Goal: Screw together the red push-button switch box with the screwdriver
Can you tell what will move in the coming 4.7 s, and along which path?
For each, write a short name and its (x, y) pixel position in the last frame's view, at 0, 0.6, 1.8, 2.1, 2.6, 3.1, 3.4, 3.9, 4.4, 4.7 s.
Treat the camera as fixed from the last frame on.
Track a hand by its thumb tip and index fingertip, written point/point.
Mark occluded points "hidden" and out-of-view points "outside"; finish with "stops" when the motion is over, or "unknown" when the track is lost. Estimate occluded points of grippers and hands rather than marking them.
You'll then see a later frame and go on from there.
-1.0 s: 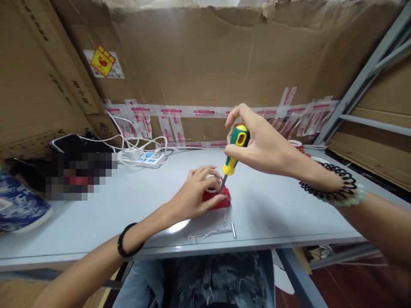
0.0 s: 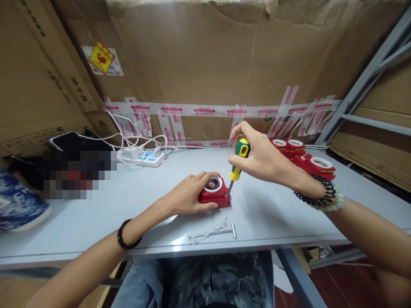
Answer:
green and yellow screwdriver: (237, 168) (236, 168) (227, 173) (230, 172) (234, 175) (229, 173) (232, 173) (233, 171) (230, 170) (228, 169)
right hand: (233, 157)/(234, 141) (234, 156)/(234, 142) (220, 172)/(219, 164) (223, 163)/(229, 159) (227, 171)/(219, 154) (221, 168)/(219, 154) (223, 169)/(220, 154) (226, 159)/(220, 147) (228, 167)/(216, 149) (226, 165)/(218, 155)

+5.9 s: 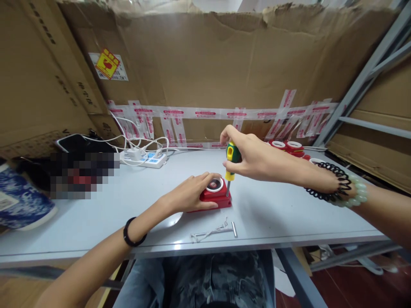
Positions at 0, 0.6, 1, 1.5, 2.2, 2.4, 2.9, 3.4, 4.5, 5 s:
green and yellow screwdriver: (231, 169) (233, 171) (230, 175) (238, 163) (234, 160) (223, 165) (219, 167) (213, 172) stops
red switch box lid with white ring: (211, 189) (210, 188) (209, 184) (208, 188) (200, 181) (198, 181) (200, 183) (201, 184) hidden (200, 184)
red switch box base: (213, 204) (212, 203) (213, 200) (210, 204) (200, 198) (198, 199) (202, 201) (202, 202) hidden (202, 202)
small black plate with red mark: (215, 184) (213, 182) (213, 182) (212, 183) (202, 171) (201, 171) (202, 173) hidden hidden hidden
left hand: (219, 205)/(221, 181) (221, 214)/(222, 177) (225, 222)/(218, 217) (204, 200)/(221, 182) (209, 180)/(208, 162) (206, 183)/(210, 164) (211, 179)/(209, 171) (208, 179)/(208, 174) unknown
right hand: (228, 163)/(223, 148) (231, 163)/(223, 142) (227, 168)/(219, 147) (234, 155)/(229, 133) (232, 153)/(228, 135) (222, 157)/(218, 142) (217, 160)/(214, 148) (205, 160)/(209, 156) (201, 162)/(209, 155) (208, 163)/(203, 157)

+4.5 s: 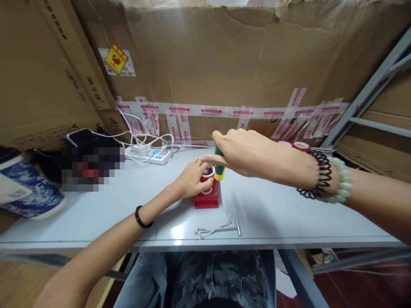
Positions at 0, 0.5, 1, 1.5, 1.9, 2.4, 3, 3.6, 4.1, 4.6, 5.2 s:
green and yellow screwdriver: (220, 169) (222, 168) (222, 168) (221, 169) (222, 167) (219, 167) (221, 166) (225, 162) (239, 158) (241, 159) (244, 156)
right hand: (210, 160)/(217, 154) (216, 161)/(211, 155) (216, 165)/(205, 153) (213, 161)/(208, 149) (217, 162)/(215, 151) (213, 163)/(214, 157) (216, 162)/(211, 150) (224, 151)/(217, 139) (236, 149)/(227, 136) (237, 150)/(228, 135) (241, 146)/(232, 131)

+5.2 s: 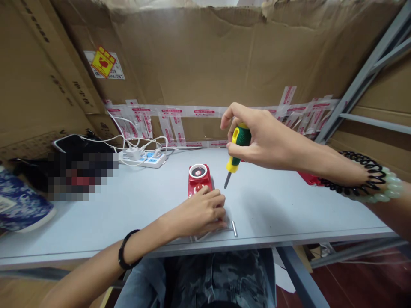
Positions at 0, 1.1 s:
green and yellow screwdriver: (236, 156) (216, 174)
red switch box lid with white ring: (199, 181) (207, 187)
red switch box base: (200, 194) (207, 202)
small black plate with red mark: (198, 171) (200, 179)
left hand: (227, 225)/(218, 219) (208, 197)/(203, 174)
right hand: (232, 146)/(223, 131) (212, 162)/(204, 154)

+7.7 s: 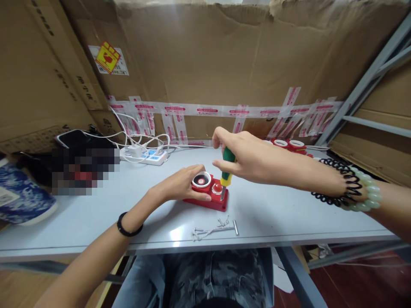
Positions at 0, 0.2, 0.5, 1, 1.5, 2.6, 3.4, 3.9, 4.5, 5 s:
green and yellow screwdriver: (227, 172) (227, 172) (227, 173) (230, 175) (225, 192) (268, 173) (260, 168) (245, 169) (243, 179) (258, 164)
red switch box lid with white ring: hidden (209, 186) (208, 186) (208, 185) (210, 185) (210, 185) (210, 185) (210, 180) (210, 172) (229, 150)
red switch box base: hidden (207, 202) (207, 202) (206, 202) (208, 199) (208, 199) (208, 199) (209, 196) (205, 192) (205, 192)
right hand: (218, 164)/(216, 151) (220, 170)/(212, 151) (219, 167)/(213, 150) (224, 166)/(212, 149) (217, 184)/(207, 169) (260, 159)/(259, 139) (255, 153)/(250, 138) (237, 157)/(235, 148) (219, 188)/(216, 160) (232, 165)/(237, 150)

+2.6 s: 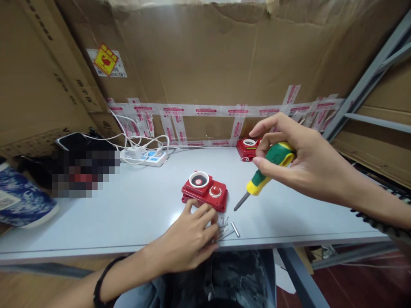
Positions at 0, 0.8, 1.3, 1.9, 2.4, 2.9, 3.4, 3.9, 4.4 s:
green and yellow screwdriver: (265, 174) (257, 169) (244, 170) (241, 180) (256, 164) stops
red switch box lid with white ring: (206, 187) (205, 187) (207, 181) (206, 174) (226, 151) (230, 148) (229, 150) (227, 153) (228, 154)
small black plate with red mark: (199, 180) (199, 180) (200, 176) (198, 178) (196, 179) (195, 179) (158, 164) (158, 172) (157, 180)
metal T-shaped wrench: (225, 235) (217, 228) stops
clear round disc: hidden hidden hidden hidden hidden hidden hidden (185, 183) (151, 194)
left hand: (218, 243)/(213, 237) (200, 200)/(205, 178) (213, 191)/(210, 171) (211, 189)/(207, 154) (195, 170)/(194, 158) (195, 182)/(201, 176) (157, 167)/(158, 165) (192, 182)/(185, 185) (152, 193)/(151, 191)
right hand: (257, 159)/(254, 139) (253, 153)/(246, 138) (235, 158)/(233, 149) (216, 189)/(214, 161) (230, 166)/(235, 150) (235, 162)/(240, 149) (233, 164)/(239, 149) stops

